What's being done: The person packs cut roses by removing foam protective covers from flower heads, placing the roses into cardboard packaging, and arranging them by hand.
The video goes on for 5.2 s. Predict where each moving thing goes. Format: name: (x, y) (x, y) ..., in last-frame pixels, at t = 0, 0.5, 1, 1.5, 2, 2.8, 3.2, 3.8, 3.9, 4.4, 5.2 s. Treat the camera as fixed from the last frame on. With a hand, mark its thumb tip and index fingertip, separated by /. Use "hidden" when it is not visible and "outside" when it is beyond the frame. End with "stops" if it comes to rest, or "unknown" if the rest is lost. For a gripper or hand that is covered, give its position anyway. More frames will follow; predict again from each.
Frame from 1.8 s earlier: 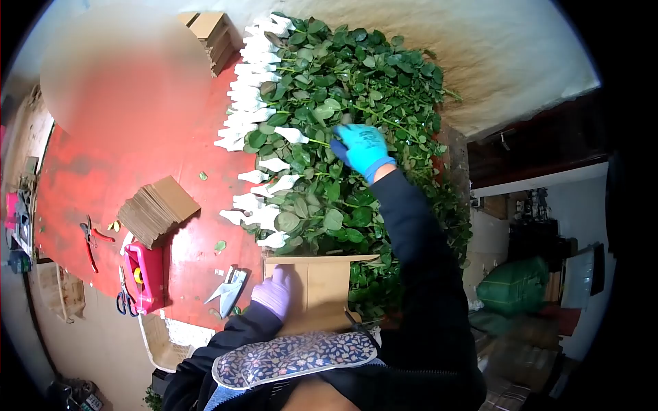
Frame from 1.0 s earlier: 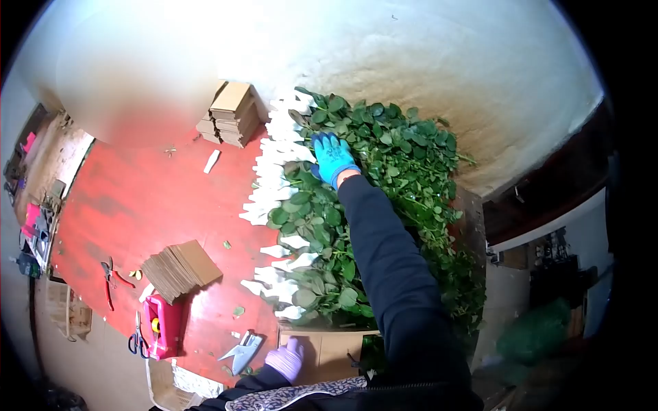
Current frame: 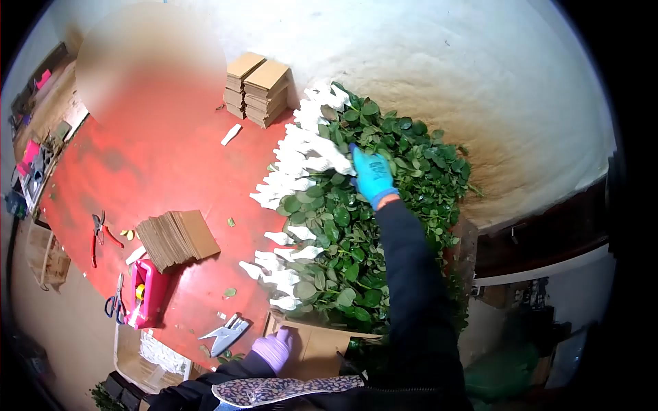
bunch of pink roses: (352, 171) (506, 199) (345, 184) (387, 206) (491, 199) (397, 258) (512, 224) (559, 291) (519, 299) (378, 312) (374, 299)
rose with white foam cover: hidden hidden hidden hidden hidden (340, 241) (306, 225) (281, 221) stops
white foam net cover: hidden hidden hidden hidden hidden hidden hidden hidden hidden (367, 312) (336, 340)
white foam net cover: hidden hidden hidden hidden hidden hidden hidden hidden hidden (368, 339) (361, 318)
white foam net cover: hidden hidden hidden hidden hidden hidden hidden hidden hidden (421, 323) (406, 310)
left hand: (291, 338)/(282, 331) (290, 338)/(281, 331) (292, 337)/(284, 332) (286, 341)/(283, 335) (282, 353)/(282, 338) (337, 287)/(337, 223) (266, 201)/(271, 190) (240, 218)/(229, 207) (240, 224)/(235, 214) (324, 331)/(317, 326) (315, 343)/(318, 339)
right hand: (357, 177)/(354, 148) (531, 204)/(527, 174) (347, 194)/(345, 174) (393, 209)/(394, 189) (487, 213)/(497, 198) (422, 235)/(404, 220) (531, 220)/(525, 203) (571, 304)/(579, 286) (528, 303)/(542, 282) (404, 313)/(406, 292) (398, 303)/(407, 279)

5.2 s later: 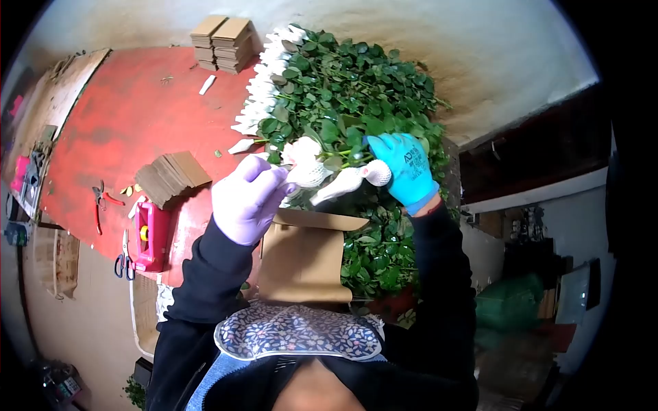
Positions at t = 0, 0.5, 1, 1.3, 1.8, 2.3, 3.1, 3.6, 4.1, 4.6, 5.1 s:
bunch of pink roses: (344, 164) (366, 150) (334, 162) (339, 142) (359, 133) (329, 141) (438, 132) (489, 166) (496, 183) (539, 232) (471, 181)
white foam net cover: (305, 176) (252, 173) hidden hidden hidden hidden hidden hidden hidden hidden hidden
white foam net cover: (337, 186) (357, 175) (330, 184) (306, 191) (210, 229) hidden hidden hidden hidden hidden hidden
white foam net cover: (377, 173) (397, 167) (361, 179) (371, 159) (388, 147) (360, 158) hidden hidden hidden hidden hidden
left hand: (289, 187)/(288, 171) (254, 186)/(240, 196) (313, 194)/(321, 177) (301, 186)/(289, 179) (197, 246)/(187, 250) (216, 255)/(212, 230) (194, 264)/(187, 263) (193, 293)/(185, 290) (259, 264)/(254, 255) (285, 264)/(290, 256) (281, 265)/(290, 252)
right hand: (368, 166)/(369, 142) (389, 162)/(392, 145) (363, 171)/(362, 147) (368, 153)/(372, 134) (388, 158)/(387, 125) (374, 156)/(364, 136) (444, 157)/(451, 141) (510, 184)/(498, 165) (482, 198)/(489, 182) (532, 230)/(542, 222) (476, 182)/(481, 171)

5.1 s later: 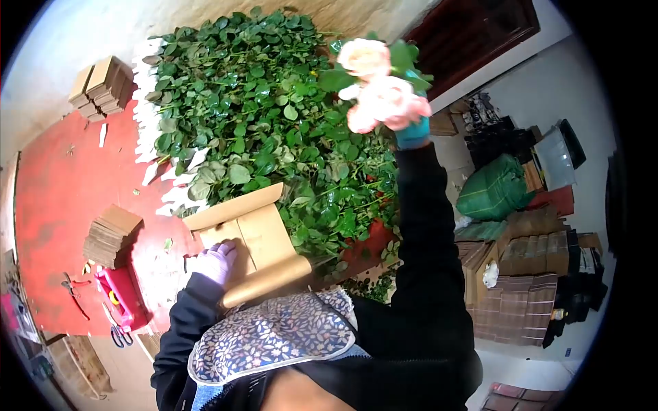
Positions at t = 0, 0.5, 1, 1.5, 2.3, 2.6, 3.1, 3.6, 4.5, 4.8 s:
bunch of pink roses: (378, 92) (477, 68) (262, 245) (266, 252) (263, 243) (266, 250) (270, 249) (271, 253) (252, 253) (252, 253)
left hand: (230, 266)/(232, 249) (232, 259)/(233, 252) (229, 257)/(230, 249) (211, 255)/(220, 241) (229, 255)/(228, 249) (235, 266)/(234, 261) (235, 265)/(235, 260) (239, 269)/(240, 258) (239, 275)/(236, 261) (242, 276)/(237, 260)
right hand: (385, 91)/(385, 78) (482, 90)/(484, 85) (302, 232)/(303, 223) (291, 250)/(293, 244) (287, 237)/(287, 228) (294, 246)/(292, 238) (298, 241)/(290, 231) (297, 249)/(288, 239) (343, 107)/(335, 95) (239, 113)/(238, 105)

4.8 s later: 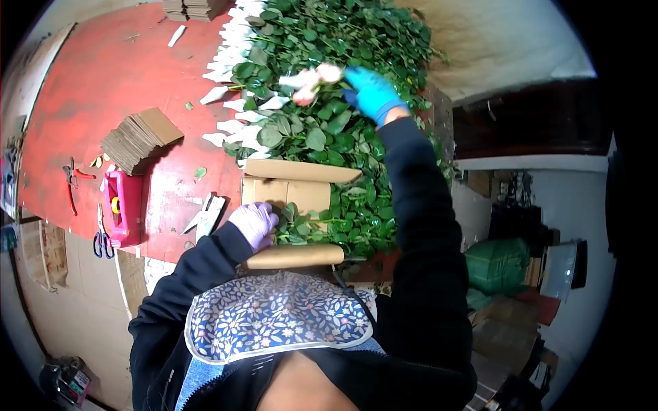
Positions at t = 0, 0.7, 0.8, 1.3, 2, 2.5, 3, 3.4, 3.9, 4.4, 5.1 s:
long rose with white foam cover: (329, 82) (313, 97) (313, 97) (313, 97) (313, 97) (313, 97) (356, 104) (405, 117) (458, 76) (432, 101) (506, 99)
pink rose: (355, 80) (351, 79) (382, 74) (297, 205) (308, 215) stops
pink rose: hidden (311, 87) (311, 87) (311, 87) (311, 87) (320, 89) (369, 83) (411, 66) (504, 94) (493, 92) hidden
pale pink rose: hidden (308, 101) (308, 101) (308, 101) (308, 101) (308, 101) (351, 104) (314, 108) stops
right hand: (344, 83)/(345, 75) (349, 83)/(350, 77) (380, 79)/(378, 70) (303, 205)/(288, 199) (312, 213)/(302, 198) (332, 98)/(329, 97) (371, 89)/(368, 82) (410, 71)/(405, 62) (512, 86)/(496, 64) (457, 60)/(450, 56) unknown

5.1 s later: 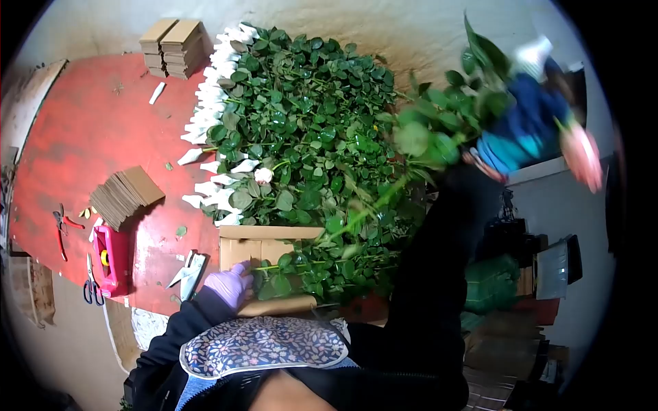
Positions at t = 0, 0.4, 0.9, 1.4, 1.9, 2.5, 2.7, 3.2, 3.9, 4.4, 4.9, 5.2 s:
long rose with white foam cover: (432, 144) (289, 145) (289, 145) (289, 145) (289, 145) (289, 145) (291, 133) (304, 105) (299, 180) stops
pink rose: (540, 123) (351, 56) (479, 99) (260, 253) (259, 254) (269, 253) stops
pale pink rose: (280, 166) (280, 166) (280, 166) (280, 166) (280, 166) (280, 166) (280, 166) (280, 166) (284, 161) (287, 158) (392, 136) (348, 195)
left hand: (250, 295)/(248, 282) (250, 293)/(250, 282) (249, 292)/(249, 280) (246, 291)/(251, 276) (230, 277)/(244, 268) (247, 273)/(252, 266) (248, 274)/(254, 266) (243, 276)/(253, 267) (245, 277)/(254, 266) (246, 283)/(257, 263) (243, 280)/(250, 265) (235, 270)/(242, 260)
right hand: (546, 107)/(547, 87) (329, 34)/(323, 31) (497, 89)/(479, 69) (266, 257)/(254, 245) (265, 257)/(259, 246) (307, 172)/(325, 166) (293, 179)/(308, 179) (364, 167)/(360, 159) (368, 162)/(366, 152) (295, 157)/(293, 158) (405, 129)/(395, 119) (350, 192)/(343, 189)

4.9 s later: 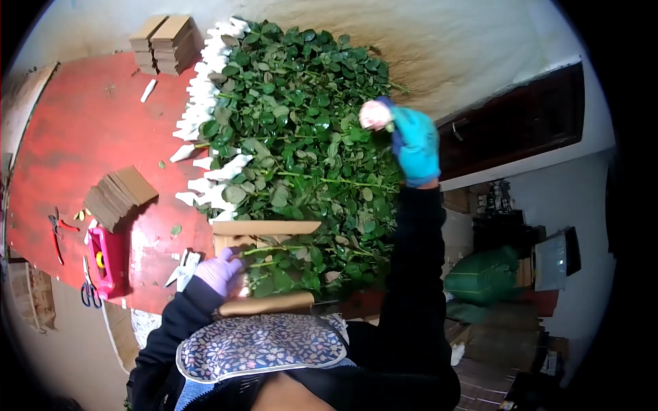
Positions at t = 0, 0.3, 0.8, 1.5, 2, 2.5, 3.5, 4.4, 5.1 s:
pale pink rose: (386, 128) (344, 189) (256, 250) (247, 253) (247, 255) (245, 254) (249, 253) (265, 236) (246, 242)
left hand: (238, 278)/(245, 262) (230, 268)/(237, 258) (231, 265)/(232, 233) (231, 253)/(234, 251) (223, 255)/(228, 251) (227, 257)/(225, 254) (214, 258)/(220, 244) (217, 271)/(215, 263) (233, 260)/(235, 257)
right hand: (398, 121)/(388, 111) (343, 187)/(335, 184) (261, 252)/(251, 245) (244, 261)/(237, 246) (246, 262)/(232, 243) (240, 269)/(227, 237) (244, 265)/(231, 245) (258, 244)/(250, 225) (245, 246)/(236, 230)

